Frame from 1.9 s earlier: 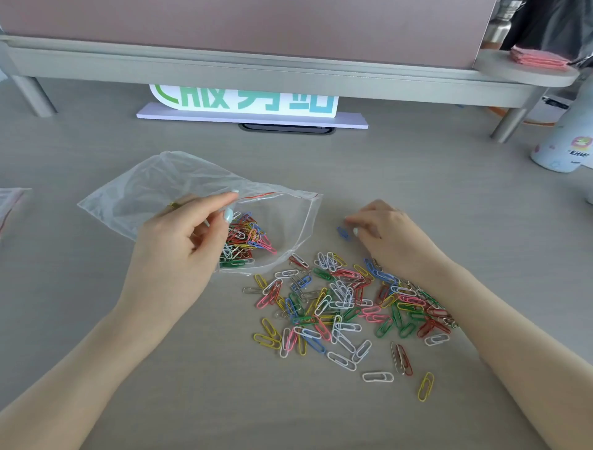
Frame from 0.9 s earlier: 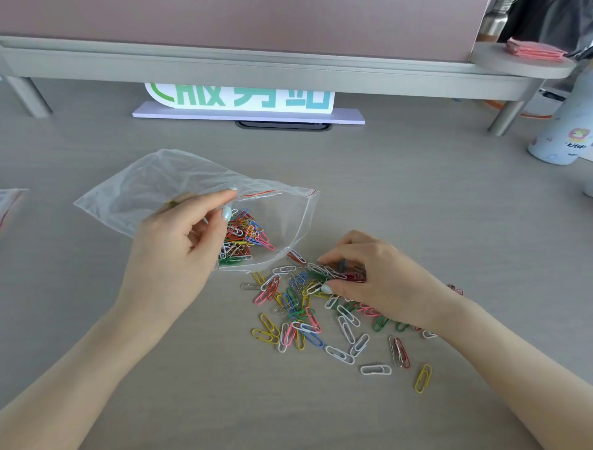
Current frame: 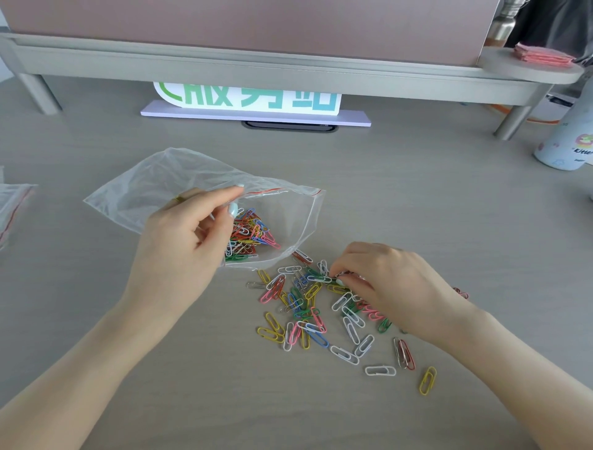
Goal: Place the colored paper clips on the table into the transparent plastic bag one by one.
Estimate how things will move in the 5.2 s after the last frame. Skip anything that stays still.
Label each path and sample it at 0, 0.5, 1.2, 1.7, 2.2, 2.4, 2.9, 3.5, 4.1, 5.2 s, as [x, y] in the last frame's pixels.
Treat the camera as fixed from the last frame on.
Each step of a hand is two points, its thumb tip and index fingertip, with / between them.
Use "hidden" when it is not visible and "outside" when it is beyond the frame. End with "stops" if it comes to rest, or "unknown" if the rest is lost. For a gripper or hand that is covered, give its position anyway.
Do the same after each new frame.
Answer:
bunch of colored paper clips: [345, 276] [346, 263] [242, 197] hidden hidden hidden hidden hidden hidden hidden
bunch of colored paper clips: hidden hidden hidden [318, 282] [319, 279] [325, 286] [329, 287] [331, 286] [332, 282] [246, 207]
left hand: [225, 210]/[245, 186] [221, 208]/[242, 186] [216, 195]/[232, 176] [205, 197]/[222, 174] [199, 196]/[218, 173] [210, 202]/[229, 181] [222, 206]/[241, 187] [221, 207]/[240, 187] [219, 205]/[239, 184] [205, 199]/[224, 178]
right hand: [339, 266]/[327, 271] [337, 261]/[324, 269] [242, 196]/[250, 212] [278, 219]/[258, 224] [293, 285]/[283, 255] [303, 305]/[287, 269] [305, 308]/[294, 261] [321, 290]/[310, 287] [325, 286]/[315, 289] [250, 202]/[249, 212]

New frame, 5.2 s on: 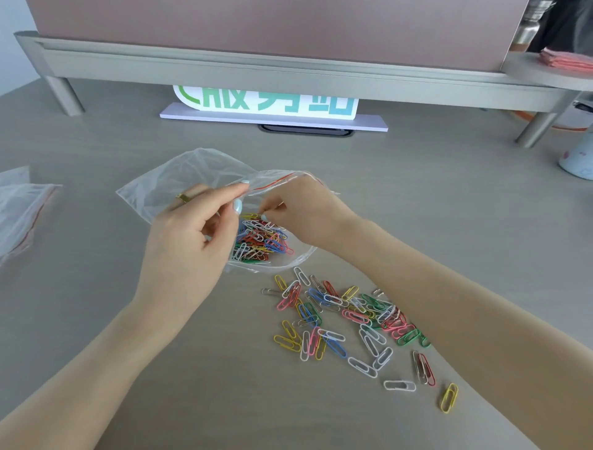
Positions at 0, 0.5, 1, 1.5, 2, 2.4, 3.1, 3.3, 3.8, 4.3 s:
bunch of colored paper clips: hidden [317, 299] [324, 307] [331, 316] [350, 313] [352, 306] [356, 307] [358, 301] [322, 243] [254, 207]
left hand: [227, 206]/[246, 184] [232, 209]/[248, 188] [210, 195]/[231, 172] [221, 202]/[242, 179] [234, 208]/[252, 187] [234, 208]/[253, 189] [234, 208]/[253, 188] [233, 207]/[252, 187] [231, 205]/[250, 183] [228, 199]/[240, 172]
right hand: [268, 207]/[267, 218] [276, 219]/[267, 209] [274, 291]/[275, 298] [330, 322]/[306, 310] [338, 346]/[325, 267] [343, 312]/[325, 296] [359, 305]/[339, 306] [362, 297]/[348, 298] [318, 242]/[306, 237] [263, 202]/[242, 203]

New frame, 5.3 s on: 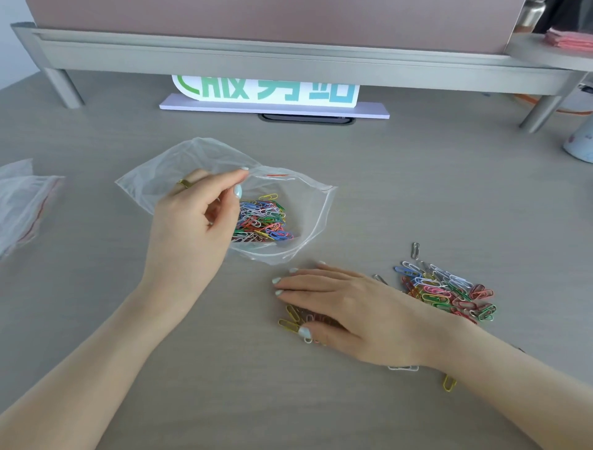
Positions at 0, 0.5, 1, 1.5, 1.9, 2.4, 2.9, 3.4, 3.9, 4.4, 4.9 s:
bunch of colored paper clips: [313, 317] [324, 303] [338, 302] [341, 294] [346, 298] [356, 295] [314, 236] [256, 196] hidden hidden hidden
bunch of colored paper clips: hidden hidden hidden hidden hidden hidden hidden hidden hidden [435, 281] [422, 281]
left hand: [229, 188]/[245, 169] [233, 191]/[249, 173] [233, 194]/[249, 175] [234, 193]/[250, 174] [235, 191]/[251, 173] [233, 190]/[250, 171] [233, 190]/[250, 170] [232, 182]/[245, 164] [239, 192]/[254, 171] [250, 201]/[264, 183] [254, 200]/[267, 181]
right hand: [297, 323]/[272, 287] [305, 373]/[274, 325] [317, 336]/[313, 258] [327, 299]/[312, 289] [344, 291]/[336, 304] [350, 296]/[336, 300] [308, 235]/[302, 237] [260, 199]/[242, 193] [303, 212]/[282, 212] [433, 244]/[416, 240] [403, 288]/[390, 254]

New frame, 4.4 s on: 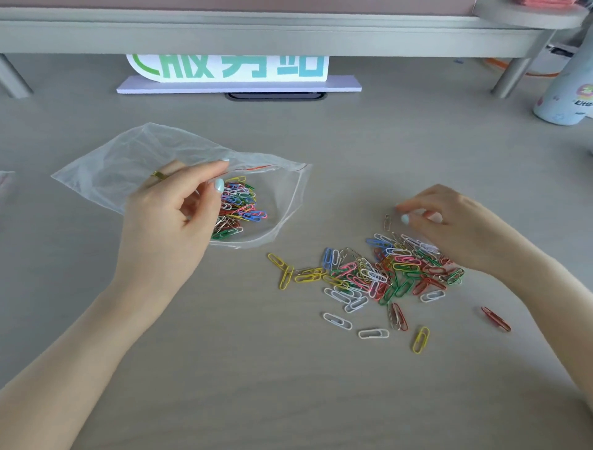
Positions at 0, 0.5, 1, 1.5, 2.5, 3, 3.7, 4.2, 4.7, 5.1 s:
bunch of colored paper clips: [408, 251] [393, 251] [382, 257] [381, 243] [239, 190] [229, 180] hidden hidden hidden hidden
left hand: [211, 181]/[225, 161] [214, 180]/[227, 159] [215, 180]/[227, 161] [212, 179]/[227, 160] [201, 175]/[216, 152] [200, 174]/[215, 153] [209, 180]/[224, 160] stops
right hand: [405, 214]/[389, 212] [373, 258]/[362, 227] [362, 261]/[354, 259] [370, 249]/[363, 247] [240, 191]/[235, 210] [237, 173]/[229, 178] [332, 277]/[309, 256] [342, 305]/[317, 256] [340, 273]/[333, 276] [343, 273]/[335, 276]

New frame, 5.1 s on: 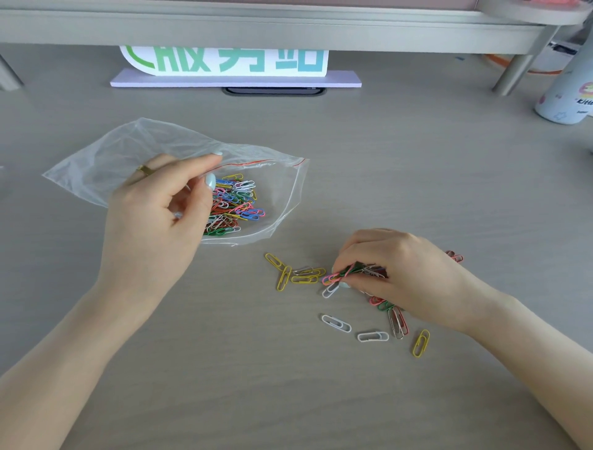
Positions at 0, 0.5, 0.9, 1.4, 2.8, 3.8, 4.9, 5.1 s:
transparent plastic zip bag: [188, 178] [185, 177] [179, 177] [174, 173] [187, 177] stops
bunch of colored paper clips: [352, 273] [348, 265] [324, 217] [225, 166] hidden hidden hidden hidden
bunch of colored paper clips: hidden hidden hidden hidden [385, 281] [354, 256] [362, 257] [361, 259]
left hand: [203, 176]/[218, 155] [201, 172]/[216, 151] [198, 173]/[213, 148] [181, 161]/[195, 137] [202, 175]/[217, 154] [212, 181]/[227, 159] stops
right hand: [341, 274]/[333, 277] [343, 267]/[333, 270] [316, 220]/[307, 219] [229, 165]/[242, 183] [382, 293]/[353, 267] [328, 260]/[317, 213] [343, 262]/[337, 254] [339, 271]/[331, 247]

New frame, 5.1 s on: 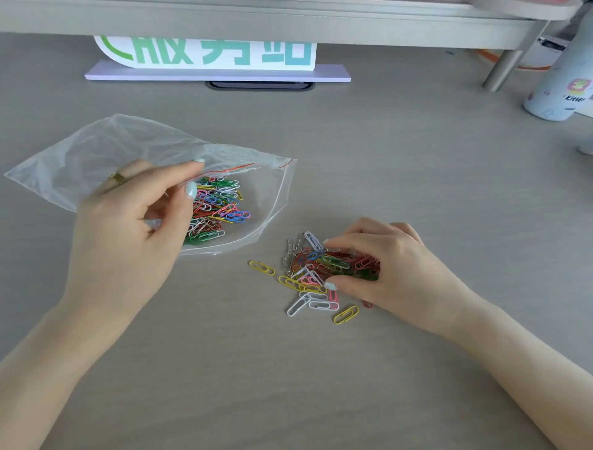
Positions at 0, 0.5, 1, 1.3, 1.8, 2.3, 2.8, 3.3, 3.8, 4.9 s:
transparent plastic zip bag: [165, 182] [163, 182] [157, 181] [151, 175] [146, 172] [152, 177] [158, 179] [161, 179] [163, 179] [157, 180]
bunch of colored paper clips: [348, 264] [351, 266] [336, 227] [208, 197] [188, 165] hidden hidden hidden hidden hidden
bunch of colored paper clips: hidden hidden hidden hidden hidden [316, 278] [316, 278] [322, 276] [323, 275] [281, 216]
left hand: [186, 183]/[202, 161] [184, 181]/[200, 157] [182, 184]/[201, 160] [158, 165]/[177, 144] [150, 158]/[169, 132] [163, 173]/[182, 144] [172, 178]/[192, 155] [177, 183]/[195, 159] [179, 180]/[196, 157] [168, 176]/[188, 152]
right hand: [326, 277]/[318, 251] [335, 263]/[322, 266] [326, 232]/[320, 236] [207, 207]/[210, 216] [196, 168]/[199, 180] [214, 182]/[194, 189] [305, 252]/[279, 250] [310, 301]/[286, 261] [314, 278]/[298, 277] [287, 219]/[269, 218]

